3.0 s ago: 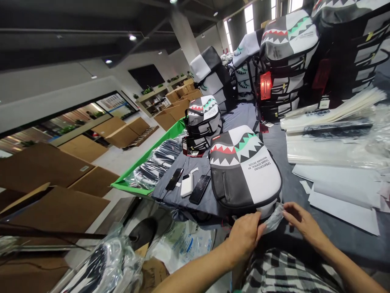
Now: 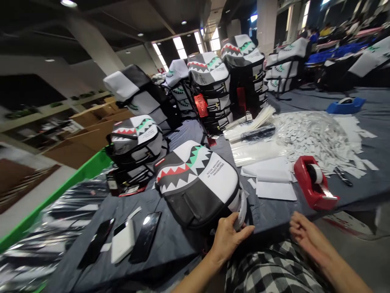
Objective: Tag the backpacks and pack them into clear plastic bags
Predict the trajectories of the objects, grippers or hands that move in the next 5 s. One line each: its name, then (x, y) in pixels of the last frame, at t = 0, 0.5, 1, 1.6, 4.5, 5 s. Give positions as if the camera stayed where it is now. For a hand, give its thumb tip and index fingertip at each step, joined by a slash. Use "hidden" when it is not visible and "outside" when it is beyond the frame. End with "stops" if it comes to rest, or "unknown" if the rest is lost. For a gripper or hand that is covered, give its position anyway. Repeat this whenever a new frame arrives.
black and white shark-teeth backpack: (199, 186) (202, 187) (204, 186) (203, 188) (218, 186) (218, 192)
left hand: (254, 226)/(246, 227) (248, 220)/(244, 227) (242, 217)/(247, 225) (242, 222)/(245, 216) (187, 225)/(193, 212) (181, 246)/(188, 233)
right hand: (296, 214)/(299, 223) (245, 217)/(248, 224) (237, 220)/(239, 220) (248, 216)/(245, 215) unknown

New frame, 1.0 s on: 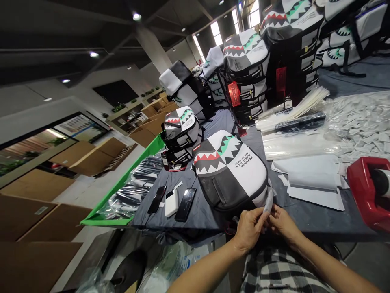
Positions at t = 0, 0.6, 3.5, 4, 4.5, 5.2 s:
black and white shark-teeth backpack: (232, 175) (231, 176) (247, 175) (246, 182) (228, 180) (232, 178)
white tissue handle wrap: (268, 203) (270, 203) hidden hidden (243, 228) (241, 224)
black and red hang tags: hidden hidden hidden (303, 180) (303, 180) (298, 208)
left hand: (268, 212)/(273, 221) (267, 217)/(272, 212) (215, 205)/(220, 196) (210, 221)/(215, 212) (228, 220)/(208, 200) (273, 224)/(272, 204)
right hand: (262, 213)/(264, 214) (275, 212)/(272, 211) unknown

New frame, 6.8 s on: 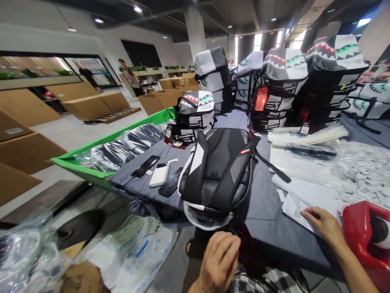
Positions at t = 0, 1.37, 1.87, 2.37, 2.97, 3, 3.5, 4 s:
black and red hang tags: (247, 248) (247, 248) (250, 248) (254, 268) (245, 251) (246, 252) (246, 251) (241, 248)
translucent white tissue sheet: (302, 208) (278, 267) hidden hidden (229, 233) (229, 233) (232, 229) (227, 231)
left hand: (232, 251)/(240, 239) (269, 250)/(264, 248) (246, 225)/(245, 223) (240, 234)/(243, 243) (234, 237)/(227, 235) (233, 236)/(228, 232) (234, 224)/(229, 225) (234, 216)/(231, 217)
right hand: (302, 212)/(304, 215) (281, 234)/(276, 236) unknown

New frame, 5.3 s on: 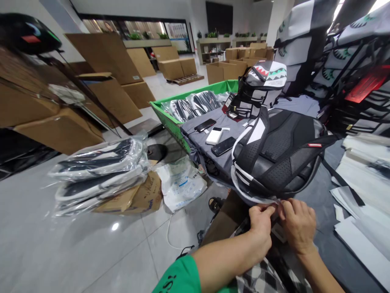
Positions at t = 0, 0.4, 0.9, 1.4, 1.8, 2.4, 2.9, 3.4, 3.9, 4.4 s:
black and red hang tags: (279, 232) (280, 233) (281, 235) (273, 225) (278, 234) (285, 236) stops
translucent white tissue sheet: (276, 208) (275, 209) (277, 206) (276, 212) (280, 213) (283, 216) (292, 227) (287, 232) (287, 229) (281, 207)
left hand: (277, 203)/(271, 205) (282, 201)/(279, 207) (271, 228)/(284, 217) (267, 204)/(268, 202) (273, 211)/(279, 208) (282, 204)/(285, 202) (290, 211)/(284, 207) (285, 212)/(276, 209) (286, 211)/(277, 210) (289, 210)/(286, 206)
right hand: (281, 202)/(281, 205) (278, 209)/(278, 210) (281, 200)/(284, 211) (283, 200)/(283, 209) (284, 200)/(283, 207) (283, 199)/(284, 208) (301, 215)/(305, 216) outside outside (285, 206)/(292, 216)

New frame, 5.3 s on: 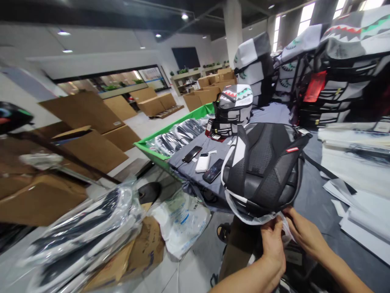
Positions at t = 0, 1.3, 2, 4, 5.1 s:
black and white shark-teeth backpack: (263, 169) (263, 167) (260, 167) (290, 193) (258, 157)
black and red hang tags: (293, 255) (283, 244) (275, 239) hidden hidden
translucent white tissue sheet: (285, 227) (271, 219) (268, 217) hidden hidden
left hand: (281, 217)/(277, 214) (273, 224)/(268, 219) (263, 213)/(262, 220) (247, 157)/(245, 163) unknown
right hand: (284, 217)/(280, 215) (285, 223)/(275, 223) (276, 217)/(275, 219) unknown

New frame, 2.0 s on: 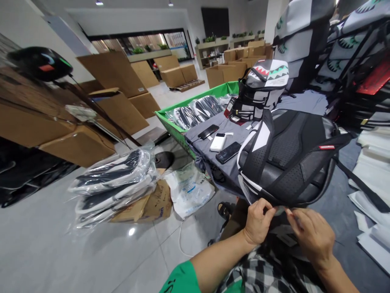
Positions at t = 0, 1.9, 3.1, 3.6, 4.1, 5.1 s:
black and white shark-teeth backpack: (288, 160) (317, 196) (282, 149) (300, 164) (308, 172) (313, 170)
left hand: (275, 206)/(273, 213) (274, 146)/(268, 152) unknown

